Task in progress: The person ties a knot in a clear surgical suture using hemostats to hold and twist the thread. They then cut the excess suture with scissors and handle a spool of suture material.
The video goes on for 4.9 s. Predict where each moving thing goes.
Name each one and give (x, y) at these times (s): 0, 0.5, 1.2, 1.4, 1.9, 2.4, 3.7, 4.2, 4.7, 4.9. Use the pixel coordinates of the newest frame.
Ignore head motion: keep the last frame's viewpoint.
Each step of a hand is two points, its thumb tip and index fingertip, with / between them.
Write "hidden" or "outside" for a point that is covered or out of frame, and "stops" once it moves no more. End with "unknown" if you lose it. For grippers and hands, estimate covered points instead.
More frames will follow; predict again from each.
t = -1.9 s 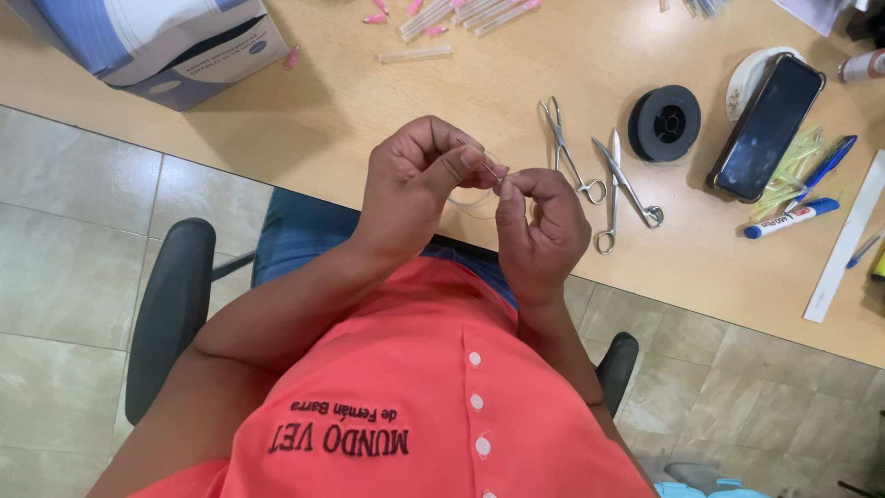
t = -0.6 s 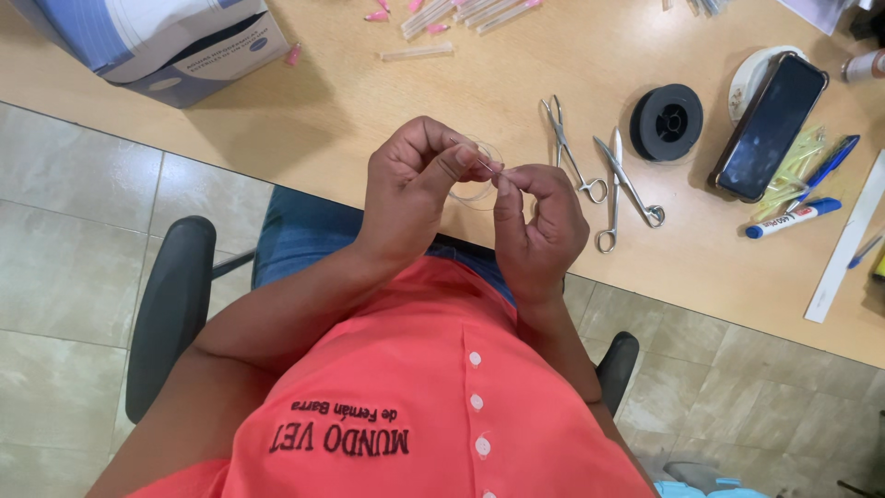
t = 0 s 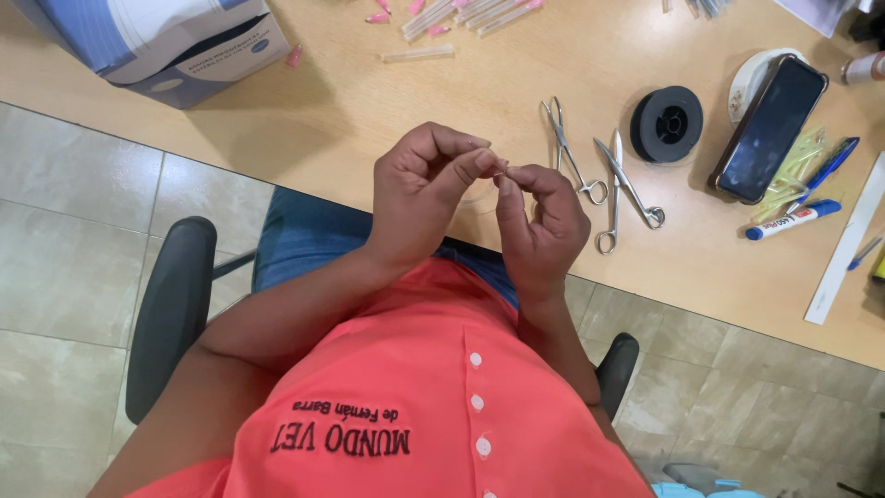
steel hemostat forceps: (566, 149) (566, 149) (566, 149) (566, 149) (555, 161) (542, 167) (542, 215) stops
clear suture thread with needle: (478, 180) (505, 176) (498, 165) (483, 172) (491, 149) (477, 162) (403, 134) (402, 133) (408, 131) (410, 130)
left hand: (493, 149)/(489, 148) (505, 171)/(494, 165) (495, 160)/(495, 162) (483, 149)/(484, 153) (482, 141)/(490, 146) (492, 142)/(492, 140) (494, 167)/(510, 182) stops
right hand: (508, 175)/(513, 172) (520, 179)/(519, 181) (500, 170)/(536, 158) (530, 167)/(557, 152) (551, 211)/(560, 178) (540, 220)/(567, 185) (523, 241)/(554, 214) stops

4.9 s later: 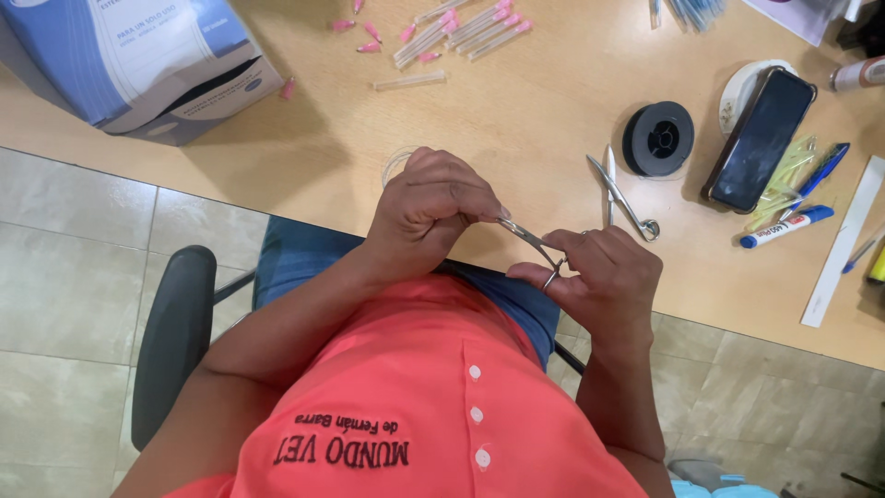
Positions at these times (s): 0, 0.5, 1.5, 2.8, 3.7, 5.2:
right hand: (516, 261)/(548, 240) (510, 264)/(545, 247) (510, 257)/(554, 251) (503, 264)/(552, 265) (498, 269)/(547, 264) (490, 269)/(541, 264)

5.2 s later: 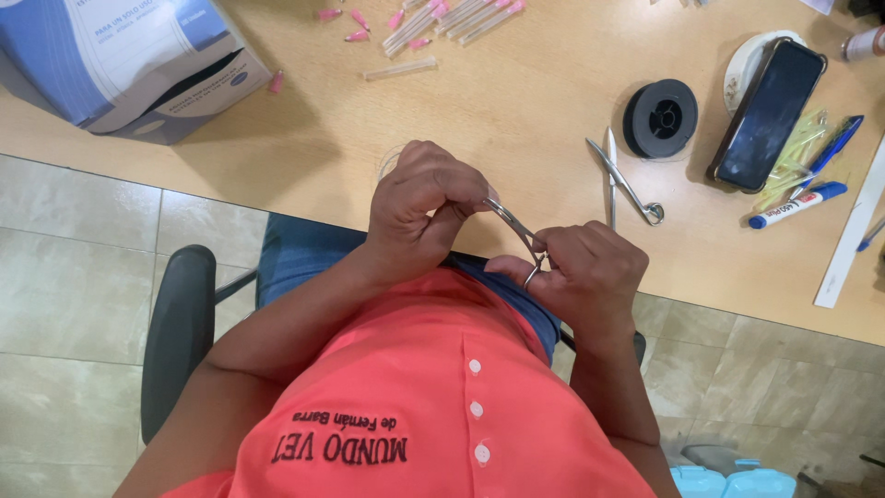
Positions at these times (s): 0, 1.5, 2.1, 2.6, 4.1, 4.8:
steel hemostat forceps: (521, 231) (551, 178) (546, 172) stops
clear suture thread with needle: (397, 165) (462, 184) (472, 183) stops
left hand: (488, 193)/(490, 208) (464, 146)/(451, 139) (471, 159)/(460, 157) (471, 164)/(462, 163) stops
right hand: (489, 258)/(540, 251) (551, 217)/(584, 180) (498, 192)/(508, 190) (498, 194)/(503, 193) (500, 193)/(502, 194) (494, 200)/(508, 184)

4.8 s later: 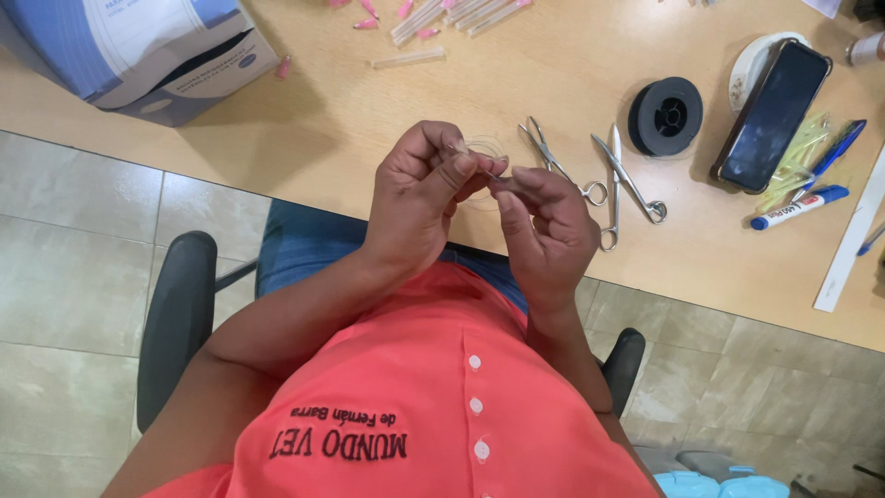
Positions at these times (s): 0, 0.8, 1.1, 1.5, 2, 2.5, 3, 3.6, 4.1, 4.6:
clear suture thread with needle: (478, 167) (476, 177) (498, 186) (504, 176) (534, 178) (510, 179) (527, 179) (496, 152) (582, 111) (490, 144)
left hand: (474, 151)/(463, 152) (481, 155)/(471, 153) (494, 169)/(485, 165) (506, 192)/(499, 188) (510, 217)/(506, 214) (505, 193)/(518, 187) (507, 213)/(512, 206) (499, 203)/(503, 198) stops
right hand: (500, 191)/(515, 175) (500, 187)/(511, 185) (509, 168)/(524, 141) (514, 149)/(513, 152) (616, 94)/(615, 109) (571, 141)/(555, 149) (568, 118)/(573, 132) (502, 180)/(501, 166) (621, 73)/(618, 93) (516, 164)/(519, 171)

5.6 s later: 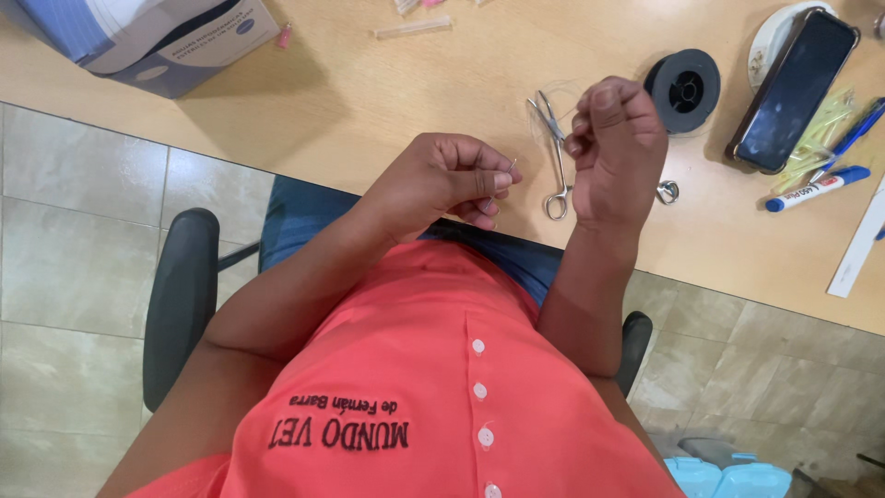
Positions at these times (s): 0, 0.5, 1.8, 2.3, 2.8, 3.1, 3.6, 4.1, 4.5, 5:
right hand: (597, 87)/(598, 104) (535, 135)/(535, 134) (528, 139)/(527, 146) (530, 130)/(527, 144) (525, 147)/(530, 146) (519, 146)/(519, 153) (522, 145)/(521, 153) (522, 142)/(521, 152) (525, 140)/(519, 147) (516, 166)/(518, 170)

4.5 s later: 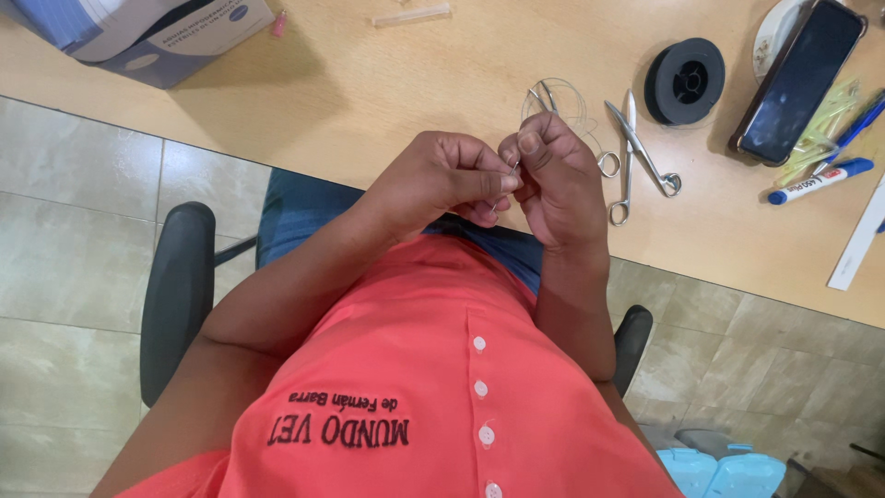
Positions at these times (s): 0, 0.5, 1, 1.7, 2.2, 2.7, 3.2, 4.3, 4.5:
steel hemostat forceps: (546, 101) (546, 101) (546, 101) (573, 138) (557, 156) (560, 149) (587, 176) (542, 190) (546, 191)
clear suture thread with needle: (553, 105) (550, 111) (553, 109) (530, 97) (540, 105) (532, 52) (526, 6) (528, 106) (526, 106)
left hand: (514, 185)/(514, 181) (512, 182)/(511, 176) (509, 160)/(510, 160) outside/(493, 13) (542, 139)/(545, 139) (532, 36)/(529, 43) (533, 93)/(532, 88) (529, 172)/(539, 157) (530, 170)/(538, 157)
right hand: (526, 132)/(520, 139) (517, 158)/(519, 162) (593, 138)/(581, 140) (567, 196)/(571, 175) (551, 207)/(581, 168) (564, 207)/(582, 173) (553, 261)/(533, 205) (581, 272)/(500, 263) (582, 263)/(509, 271)

